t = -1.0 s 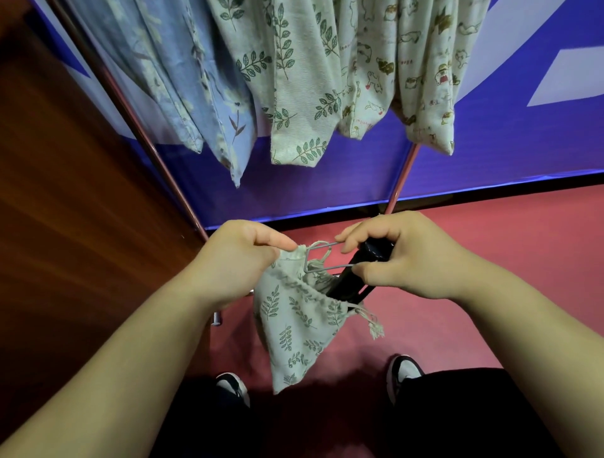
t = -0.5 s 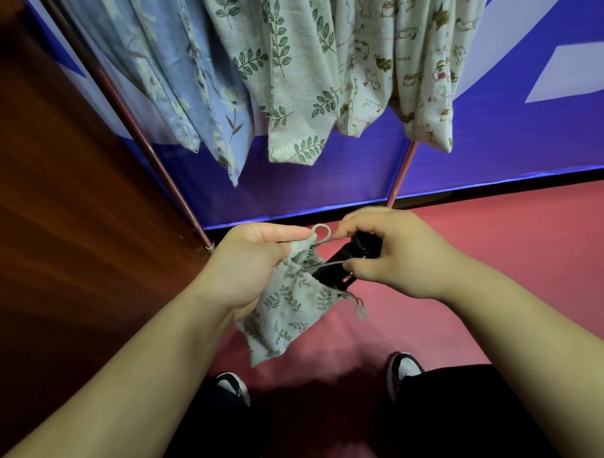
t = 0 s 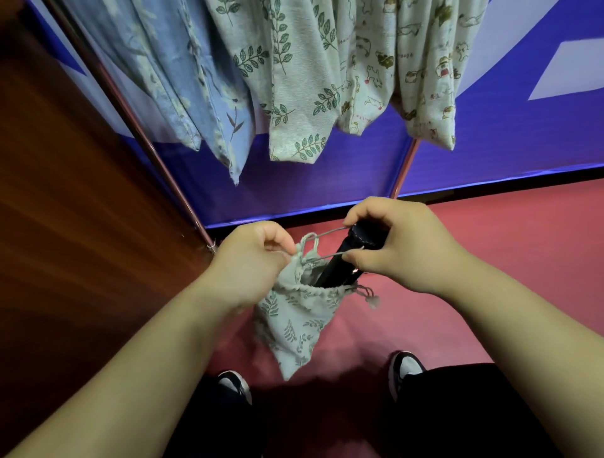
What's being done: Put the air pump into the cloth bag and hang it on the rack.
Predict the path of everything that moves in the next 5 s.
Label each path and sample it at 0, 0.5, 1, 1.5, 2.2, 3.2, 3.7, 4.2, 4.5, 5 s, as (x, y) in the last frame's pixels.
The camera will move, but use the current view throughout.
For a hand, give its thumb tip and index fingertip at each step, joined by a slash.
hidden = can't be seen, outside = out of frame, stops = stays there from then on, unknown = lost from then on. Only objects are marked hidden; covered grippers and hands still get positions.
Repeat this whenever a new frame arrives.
leaf-print drawstring cloth bag: (297, 316) (298, 299) (315, 304) (336, 307) (331, 290) (317, 312) (333, 304) (344, 296) (348, 289) (358, 279)
black air pump: (351, 255) (349, 256) (345, 248) (344, 237) (313, 229) (290, 233) (308, 229) (311, 224) (309, 227) (325, 253)
left hand: (284, 258)/(294, 256) (286, 261)/(293, 243) (338, 266)/(335, 216) (349, 267)/(349, 217) (321, 247)/(325, 216) (289, 227)/(301, 205) (314, 239)/(316, 218) (322, 250)/(319, 218) (321, 258)/(315, 221) (338, 240)/(346, 217)
right hand: (345, 257)/(347, 227) (346, 261)/(349, 230) (338, 256)/(335, 214) (333, 244)/(343, 211) (356, 229)/(366, 201) (346, 324)/(330, 295) (332, 229)/(342, 232) (346, 219)/(353, 220) (339, 222)/(342, 217) (330, 214)/(334, 212)

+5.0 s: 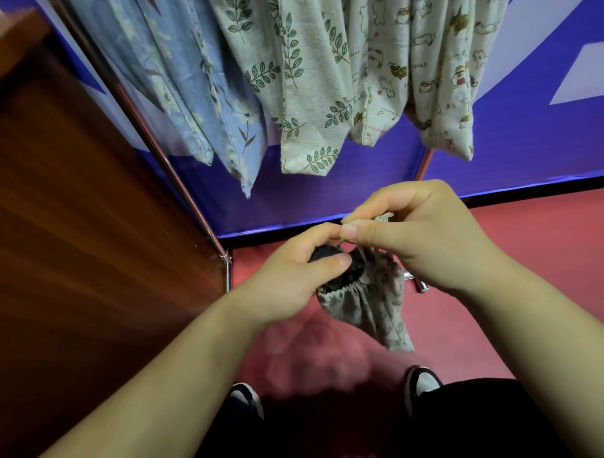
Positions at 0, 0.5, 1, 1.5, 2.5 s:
leaf-print drawstring cloth bag: (373, 297) (371, 252) (404, 325) outside outside
black air pump: (338, 269) (355, 274) (377, 256) outside outside
left hand: (351, 255)/(360, 231) (374, 265)/(380, 250) (404, 192)/(389, 215) outside outside
right hand: (343, 230)/(347, 228) (335, 212)/(340, 212) (437, 191)/(454, 175) outside outside

